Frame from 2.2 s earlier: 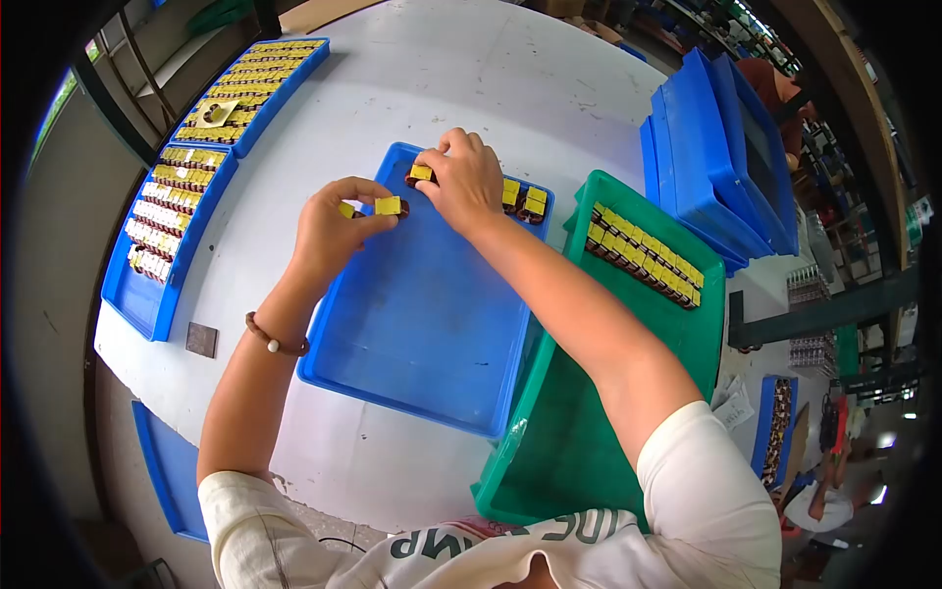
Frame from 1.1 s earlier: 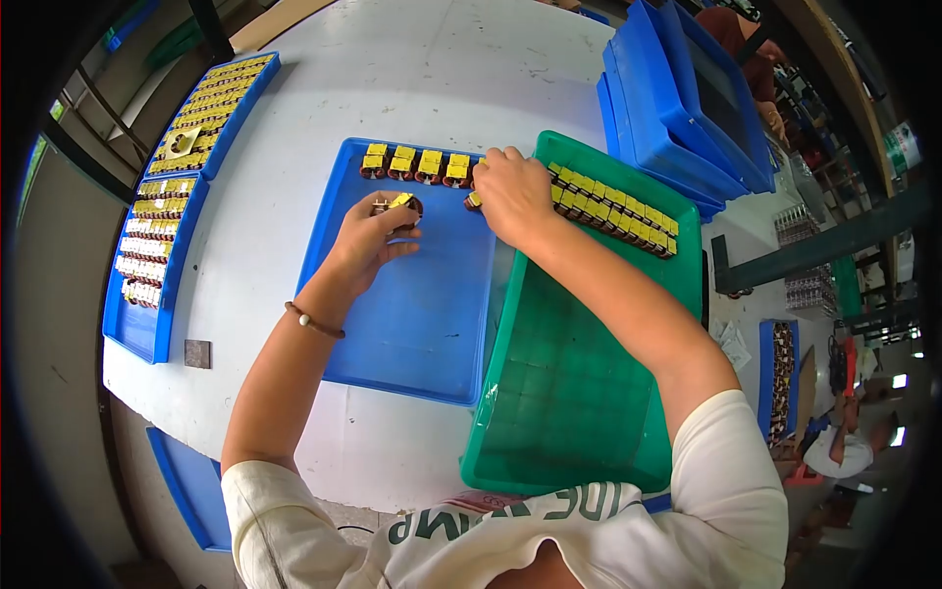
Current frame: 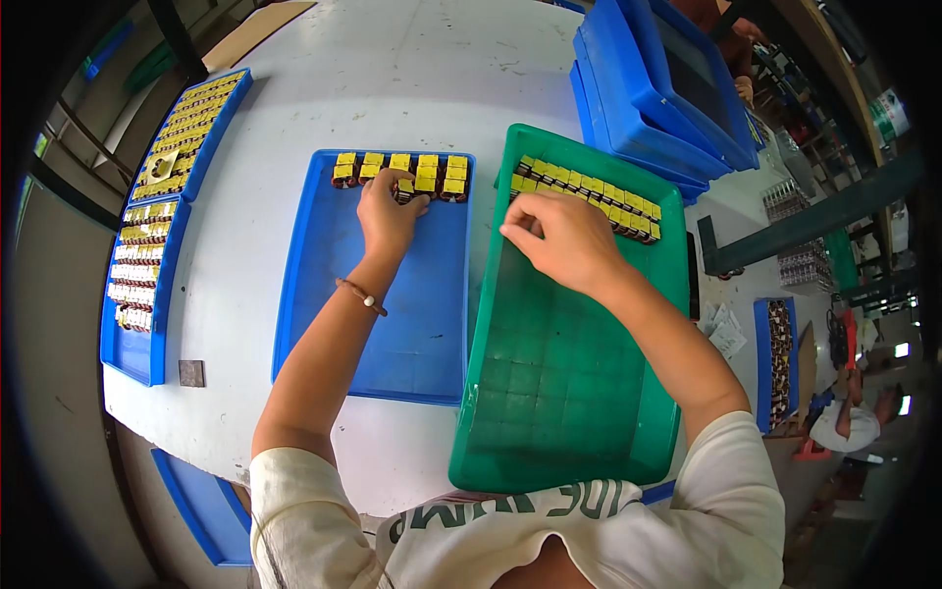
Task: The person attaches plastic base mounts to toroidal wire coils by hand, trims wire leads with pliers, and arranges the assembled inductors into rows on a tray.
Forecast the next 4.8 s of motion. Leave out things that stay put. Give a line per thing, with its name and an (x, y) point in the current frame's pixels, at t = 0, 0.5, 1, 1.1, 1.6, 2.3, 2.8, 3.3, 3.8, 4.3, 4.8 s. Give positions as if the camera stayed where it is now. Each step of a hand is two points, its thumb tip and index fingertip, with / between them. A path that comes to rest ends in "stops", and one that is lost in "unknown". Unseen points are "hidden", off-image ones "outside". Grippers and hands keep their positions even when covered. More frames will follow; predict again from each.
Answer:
copper coil with yellow base: (403, 188) (377, 207) (394, 186) stops
left hand: (418, 205)/(405, 182) (389, 216)/(372, 191) (393, 191)/(381, 170) (389, 195)/(378, 174) (329, 206)/(324, 191) (504, 255)/(507, 214) (609, 330)/(617, 328) (575, 308)/(579, 309) (577, 307)/(566, 267) (587, 304)/(587, 279) (577, 308)/(582, 280)
right hand: (518, 236)/(526, 234) (560, 293)/(563, 293) (550, 306)/(553, 304) (549, 305)/(552, 306) (549, 309)/(552, 309) (637, 237)/(642, 222) (638, 232)/(644, 224) (610, 238)/(629, 219) (597, 296)/(582, 269) (602, 305)/(595, 264) (599, 304)/(603, 278)

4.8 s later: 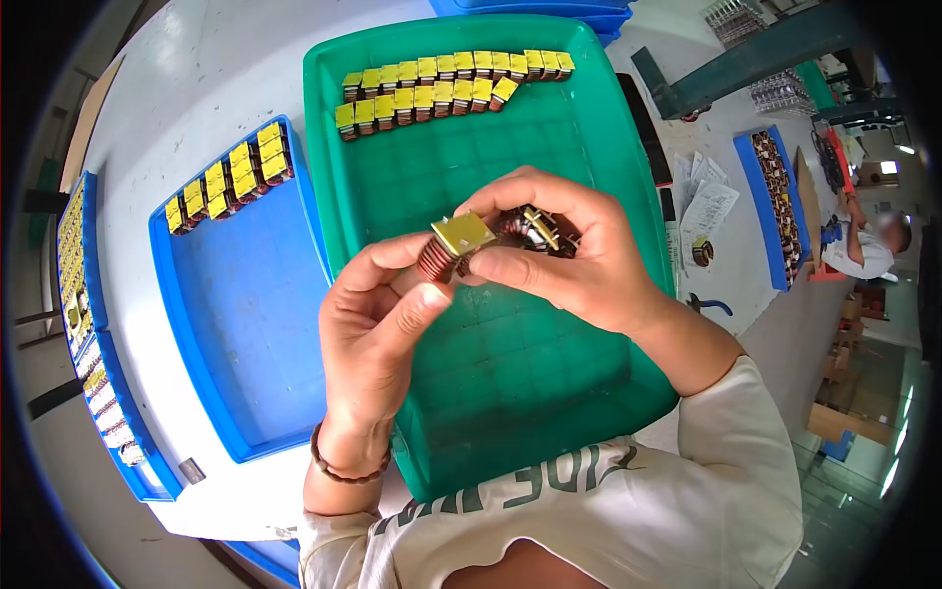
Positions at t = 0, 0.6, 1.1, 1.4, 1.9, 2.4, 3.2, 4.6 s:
copper coil with yellow base: (455, 247) (437, 251) (440, 258) (436, 256) (422, 262) (431, 251) (428, 248) (402, 281)
copper coil with yellow base: (539, 231) (527, 253) (512, 186) (513, 193) (501, 208) (502, 201) (509, 201) (472, 266)
copper coil with yellow base: hidden (564, 257) (543, 227) (550, 244) (565, 266) (539, 240) (540, 231) (541, 252)
left hand: (438, 297)/(434, 242) (444, 292)/(431, 228) (438, 297)/(436, 219) (420, 290)/(436, 225) (423, 284)/(437, 240) (407, 265)/(443, 234) (383, 264)/(439, 221) (452, 302)/(438, 256)
right hand: (483, 267)/(472, 221) (477, 287)/(474, 244) (525, 187)/(490, 161) (527, 229)/(486, 159) (524, 239)/(478, 173) (526, 217)/(479, 177) (532, 199)/(484, 171) (487, 301)/(498, 256)

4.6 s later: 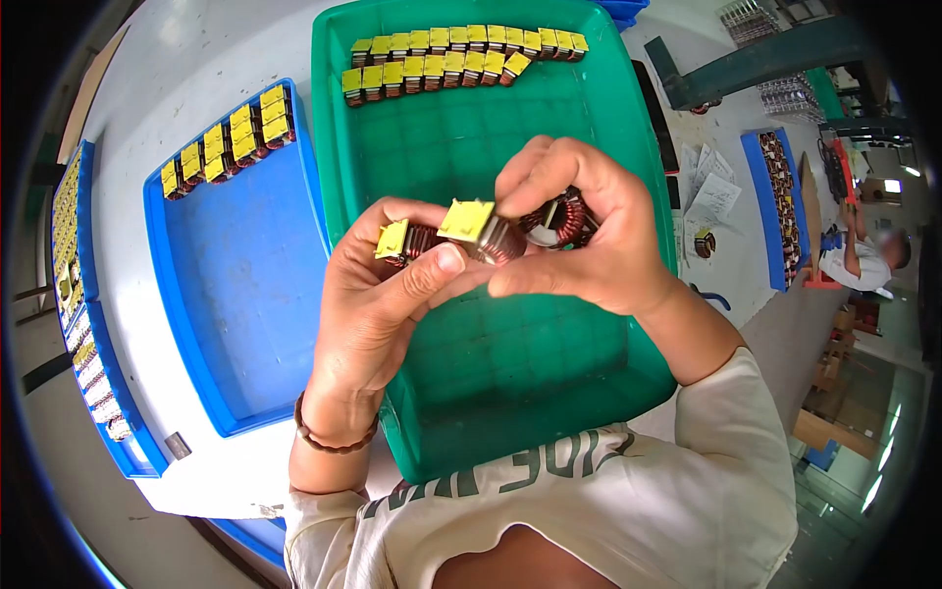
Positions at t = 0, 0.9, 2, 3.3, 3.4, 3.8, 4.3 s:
copper coil with yellow base: (405, 243) (399, 238) (405, 251) hidden hidden (175, 263) (149, 262)
copper coil with yellow base: (480, 231) (453, 234) (465, 226) (192, 189) stops
copper coil with yellow base: (553, 219) (549, 178) (534, 199) (517, 218) (518, 213) (520, 203) (515, 219)
copper coil with yellow base: (586, 225) (581, 227) (569, 215) (548, 267) (548, 262) (548, 253) (548, 267)
left hand: (457, 267)/(443, 220) (419, 259)/(443, 198) (445, 268)/(445, 217) (191, 203)/(181, 199) (191, 203)/(182, 203) (161, 227)/(166, 225) (167, 249)/(160, 237)
right hand: (494, 269)/(509, 220) (550, 178)/(511, 157) (497, 239)/(494, 211) (494, 234)/(480, 219) unknown

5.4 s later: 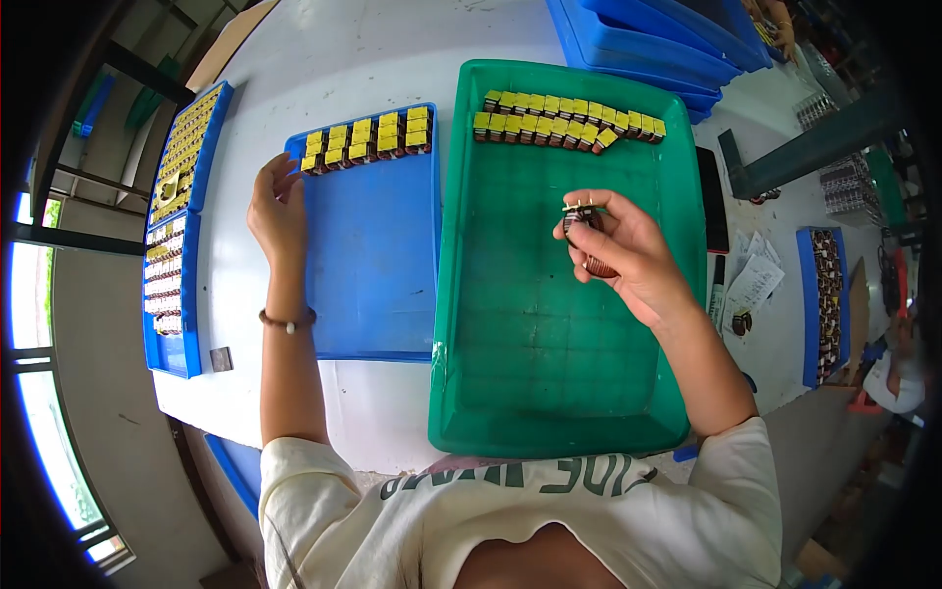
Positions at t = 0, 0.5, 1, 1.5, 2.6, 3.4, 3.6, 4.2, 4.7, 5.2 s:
copper coil with yellow base: (311, 165) (311, 165) (296, 167) (290, 179) (649, 466) (624, 489) (623, 491) (629, 466) (386, 299) (306, 177)
copper coil with yellow base: (581, 222) (556, 230) (542, 246) (533, 258) stops
copper coil with yellow base: (601, 265) (590, 270) (578, 274) (569, 277) stops
left hand: (310, 182)/(294, 159) (381, 188)/(359, 165) (306, 171)/(294, 164) (297, 182)/(287, 181) (626, 479)/(652, 427) (601, 508)/(620, 441) (600, 513)/(618, 445) (609, 477)/(635, 426) (398, 310)/(380, 276) (307, 183)/(299, 172)
right hand: (577, 236)/(564, 200) (569, 246)/(551, 216) (540, 281)/(536, 268) (729, 295)/(733, 307) (732, 434)/(742, 442) (660, 480)/(695, 491) (659, 479)/(693, 492) (737, 433)/(737, 441) (749, 384)/(756, 393) (738, 394)/(740, 393)

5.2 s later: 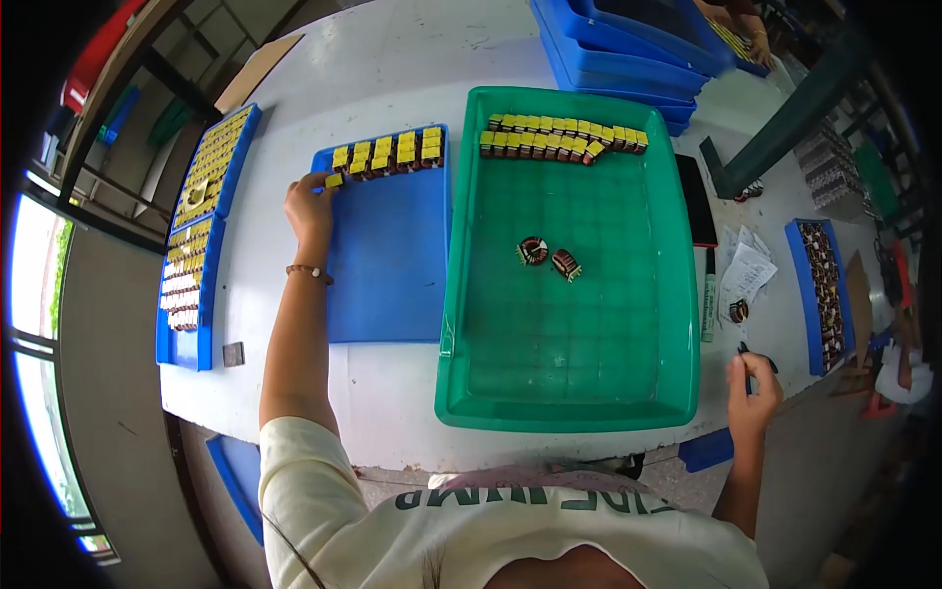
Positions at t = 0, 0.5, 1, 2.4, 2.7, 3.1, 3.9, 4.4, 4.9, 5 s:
copper coil with yellow base: (533, 250) (533, 250) (530, 247) (558, 291) (558, 290) (559, 289) (537, 295) (533, 291) (525, 294) (523, 293)
copper coil with yellow base: (567, 265) (567, 265) hidden (602, 296) (613, 295) (618, 309) (599, 250) (597, 274) (579, 287) (576, 288)
left hand: (332, 189)/(326, 179) (336, 181)/(315, 178) (527, 267)/(527, 252) (558, 327)/(545, 280) (553, 320)/(545, 281) (541, 308)/(544, 271) (539, 325)/(531, 277) (545, 328)/(519, 270) (519, 309)/(525, 268) (518, 309)/(526, 267)
right hand: (740, 364)/(742, 362) (676, 329)/(684, 330) (533, 277)/(533, 240) (571, 300)/(550, 276) (572, 307)/(565, 278) (558, 326)/(589, 296) (609, 246)/(597, 230) (613, 255)/(583, 246) (591, 287)/(564, 258) (588, 292)/(566, 261)

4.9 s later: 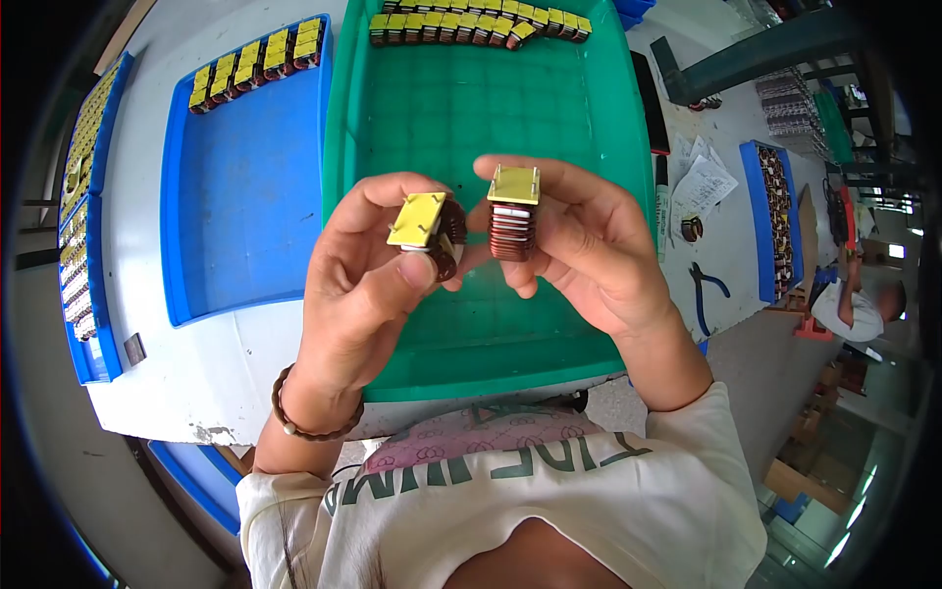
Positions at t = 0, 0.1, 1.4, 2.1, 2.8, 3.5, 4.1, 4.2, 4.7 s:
copper coil with yellow base: (428, 233) (424, 231) (404, 246) (214, 329) (240, 301) (241, 372) (270, 402) stops
copper coil with yellow base: (512, 212) (508, 215) (462, 221) (286, 88) (276, 91) (296, 113) (294, 127) stops
left hand: (419, 262)/(426, 189) (417, 264)/(427, 189) (451, 260)/(441, 166) (230, 332)/(196, 321) (257, 307)/(243, 298) (259, 376)/(242, 364) (284, 407)/(267, 392) stops
right hand: (536, 217)/(489, 169) (532, 226)/(493, 174) (475, 250)/(472, 202) (292, 85)/(284, 75) (284, 79)/(253, 64) (311, 112)/(288, 83) (307, 131)/(276, 104) (307, 132)/(279, 103) (290, 138)/(277, 106)

